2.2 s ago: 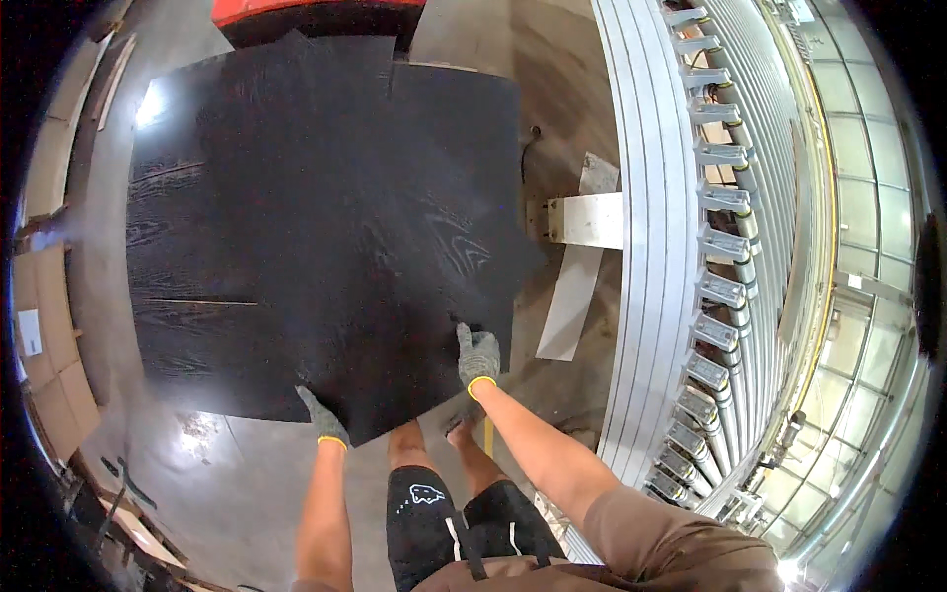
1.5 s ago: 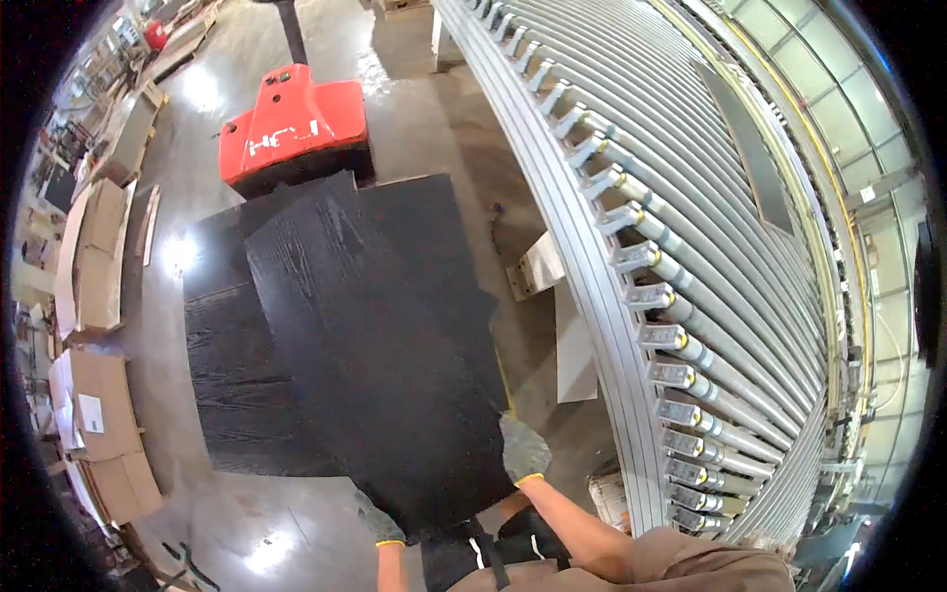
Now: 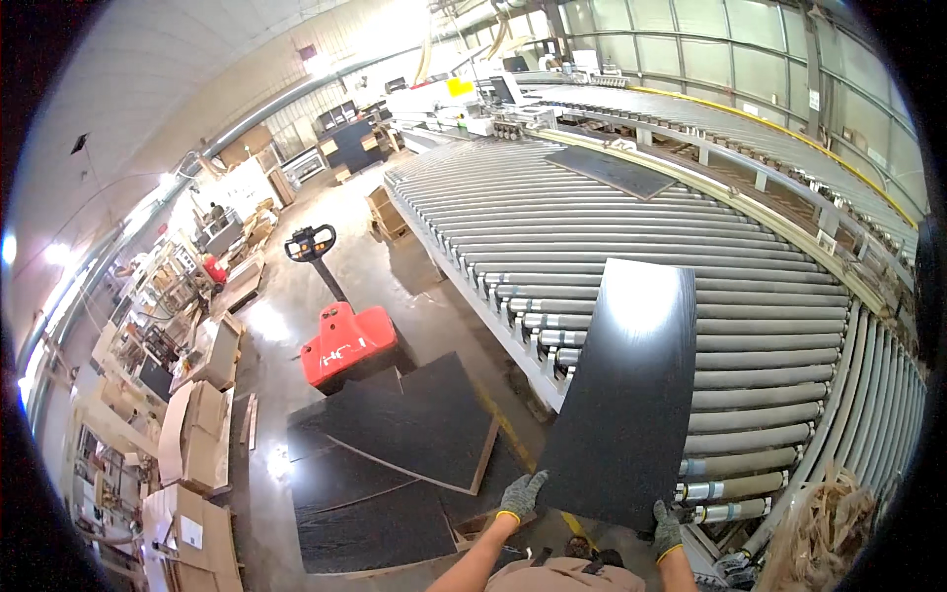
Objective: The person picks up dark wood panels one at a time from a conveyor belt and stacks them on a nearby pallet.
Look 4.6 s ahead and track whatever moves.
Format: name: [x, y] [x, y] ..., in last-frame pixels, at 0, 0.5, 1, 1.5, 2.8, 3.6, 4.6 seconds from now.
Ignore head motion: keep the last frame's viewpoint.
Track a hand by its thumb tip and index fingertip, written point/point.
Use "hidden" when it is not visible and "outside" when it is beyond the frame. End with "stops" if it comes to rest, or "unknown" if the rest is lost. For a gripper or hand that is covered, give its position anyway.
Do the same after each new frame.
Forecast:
dark wood panel: [630, 385] [629, 387] [621, 389] [646, 396] [675, 356] stops
dark wood panel: [417, 422] [417, 422] [417, 422] [417, 422] [417, 422] [377, 411] [375, 428]
left hand: [534, 488]/[544, 472] [522, 487]/[535, 471] [531, 483]/[531, 473] [542, 481]/[540, 476] [587, 544]/[599, 531] [424, 526]/[432, 530] [414, 507]/[429, 513]
right hand: [657, 504]/[654, 499] [650, 507]/[655, 502] [647, 511]/[652, 504] [652, 521]/[651, 518] [636, 565]/[639, 559] [471, 438]/[481, 430] [462, 481]/[468, 452]

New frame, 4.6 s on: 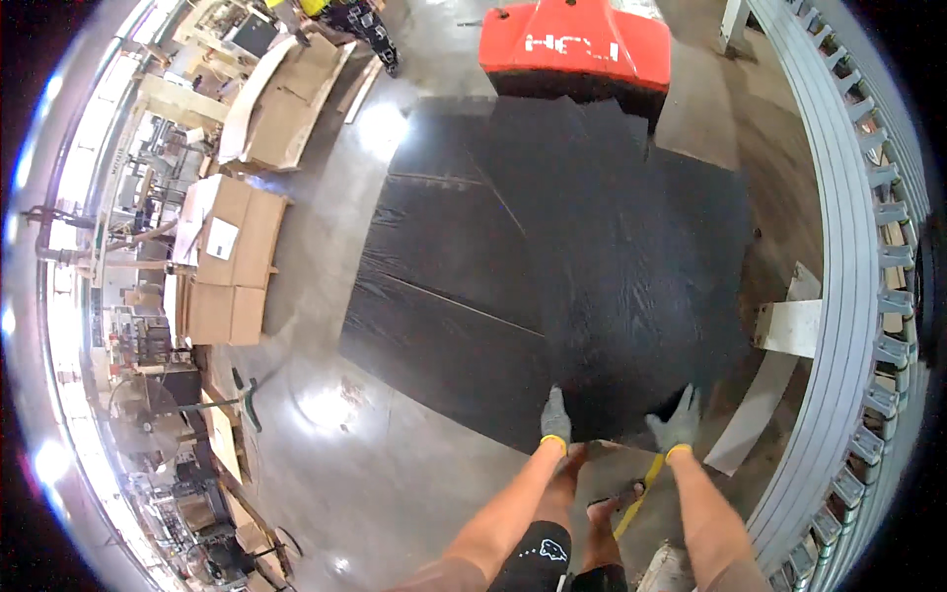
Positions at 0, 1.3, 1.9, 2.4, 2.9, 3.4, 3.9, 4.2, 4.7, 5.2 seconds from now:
dark wood panel: [614, 259] [844, 491] [815, 556] [824, 543] [821, 551] [808, 557] [796, 566] stops
left hand: [557, 389]/[564, 395] [640, 547]/[646, 526] [697, 579]/[721, 566] [720, 573]/[742, 557] [758, 585]/[745, 573] [738, 590]/[737, 578] outside outside [643, 553]/[654, 542] [605, 529]/[606, 521]
right hand: [655, 418]/[696, 384] outside outside outside outside outside outside outside [666, 590]/[659, 584] [745, 446]/[747, 443]

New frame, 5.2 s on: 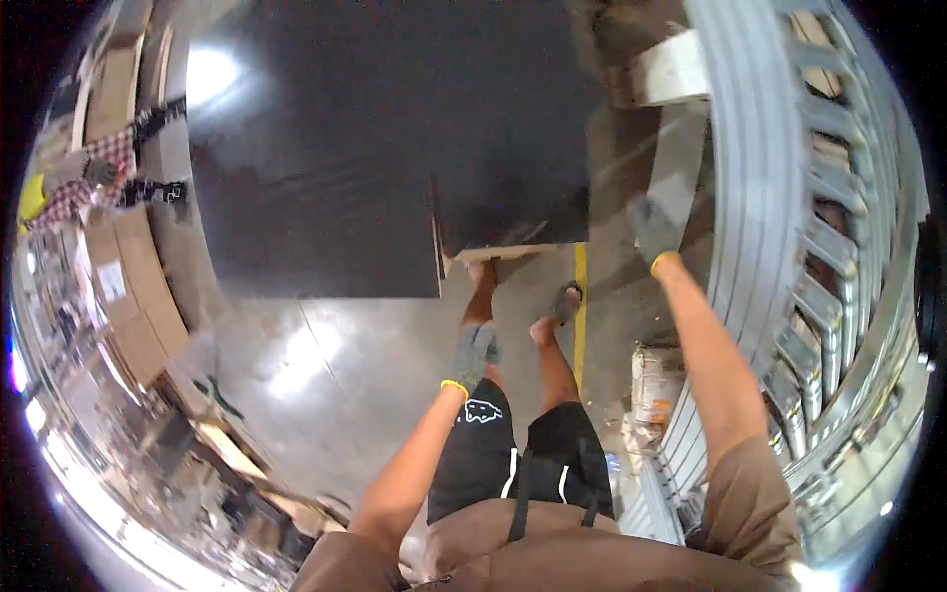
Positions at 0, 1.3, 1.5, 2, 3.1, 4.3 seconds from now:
dark wood panel: [392, 96] [468, 191] [464, 212] [791, 242] [800, 377] [847, 401]
left hand: [491, 340]/[492, 330] [415, 260]/[414, 258] [431, 312]/[431, 309] [555, 477]/[541, 451] [674, 395]/[691, 372] [724, 436]/[702, 393]
right hand: [637, 204]/[644, 203] [609, 216]/[605, 212] [666, 259]/[659, 241] [761, 417]/[776, 388] [695, 463]/[702, 448] [731, 483]/[743, 469]

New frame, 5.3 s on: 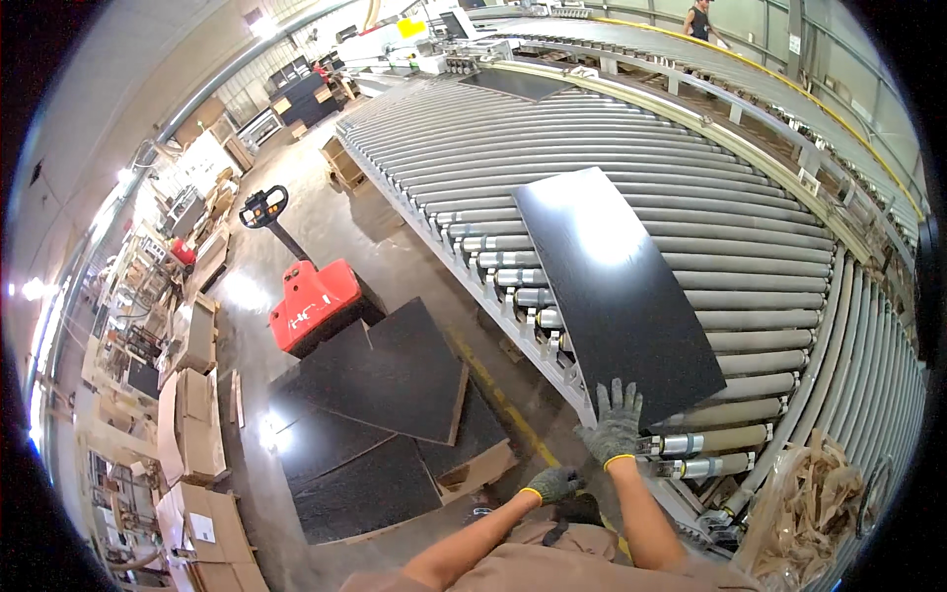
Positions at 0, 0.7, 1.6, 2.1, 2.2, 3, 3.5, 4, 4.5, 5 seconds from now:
dark wood panel: [614, 289] [608, 223] [538, 91] stops
dark wood panel: [394, 377] [394, 377] [365, 384] [374, 385] [365, 390] [396, 419] [430, 373] [526, 396] [575, 364] [590, 357]
left hand: [580, 483]/[577, 476] [471, 530]/[465, 522] [415, 454]/[419, 459] [403, 452]/[421, 455] [391, 470]/[407, 474] [441, 555]/[431, 553] [461, 499]/[459, 487] [501, 459]/[503, 456] [502, 445]/[510, 425] [507, 427]/[499, 417]
right hand: [584, 423]/[606, 388] [630, 341]/[634, 317] [435, 370]/[441, 353] [445, 407]/[458, 389] [436, 424]/[454, 411] [508, 465]/[503, 454] [595, 442]/[590, 430] [629, 470]/[643, 463] [636, 466]/[633, 464] [627, 471]/[640, 451]

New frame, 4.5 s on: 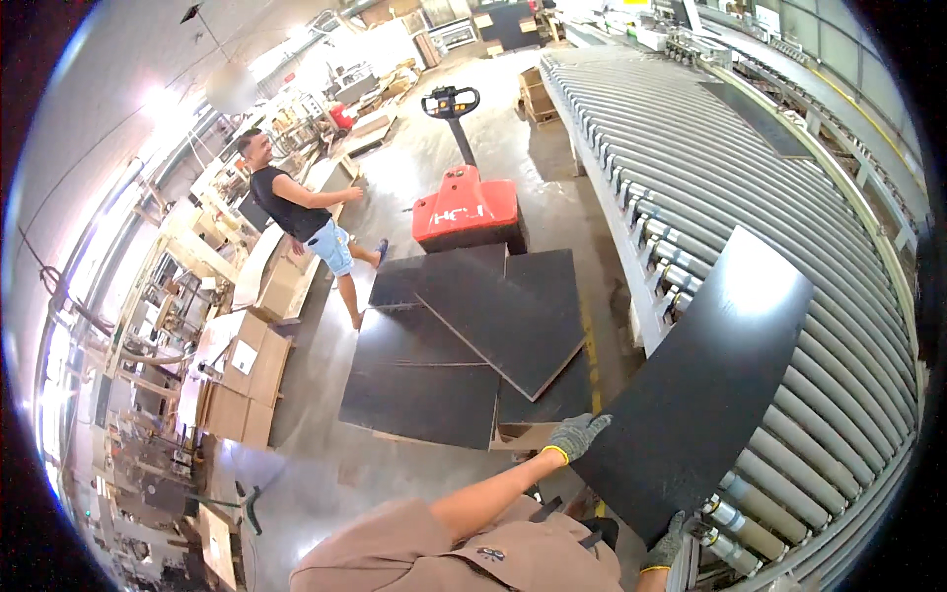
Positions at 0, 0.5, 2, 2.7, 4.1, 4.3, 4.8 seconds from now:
dark wood panel: [707, 388] [710, 382] [730, 415] [762, 121] stops
left hand: [588, 427]/[605, 412] [602, 413]/[597, 400] [594, 446]/[612, 437] [646, 538]/[649, 528] [467, 492]/[469, 489] [468, 497]/[469, 498] [490, 499]/[487, 499]
right hand: [680, 511]/[675, 508] [664, 512]/[685, 500] [688, 555]/[683, 536] [664, 553]/[652, 541] [563, 489]/[573, 484] [555, 466]/[565, 460] [572, 381]/[584, 373]

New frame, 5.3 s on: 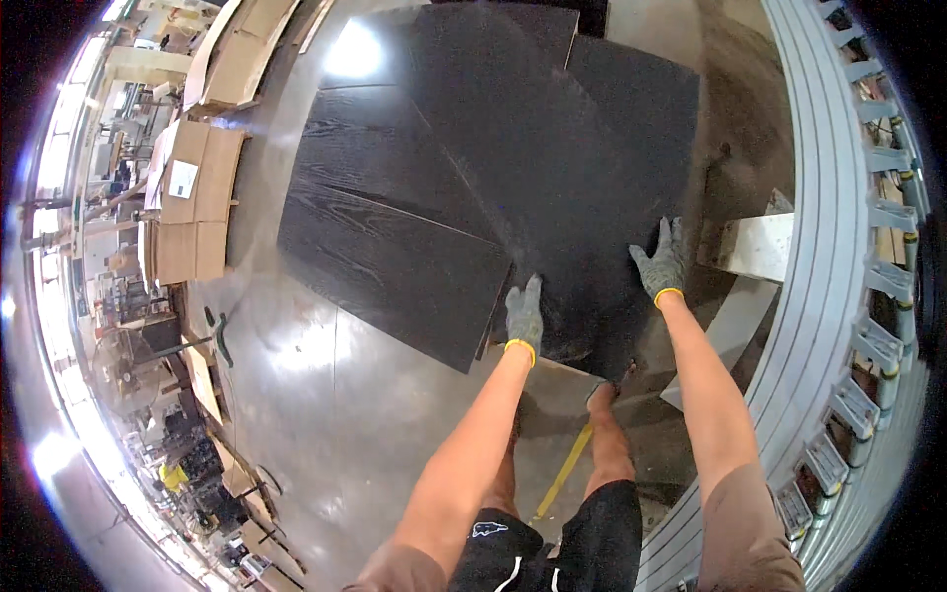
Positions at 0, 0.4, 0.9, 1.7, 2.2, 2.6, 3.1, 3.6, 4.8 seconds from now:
dark wood panel: [550, 192] [523, 207] [536, 276] [590, 458] [745, 523] [750, 523] [778, 508] [764, 486] [762, 523]
left hand: [526, 291]/[516, 281] [506, 324]/[491, 329] [493, 422]/[483, 413] [399, 554]/[398, 528] [523, 562]/[550, 548] [583, 562]/[605, 549] [628, 560]/[654, 551] outside/[629, 583] [565, 557]/[566, 549]
right hand: [639, 245]/[667, 216] [602, 313]/[642, 285] [631, 410]/[639, 416] [594, 583]/[611, 571] outside outside outside outside outside

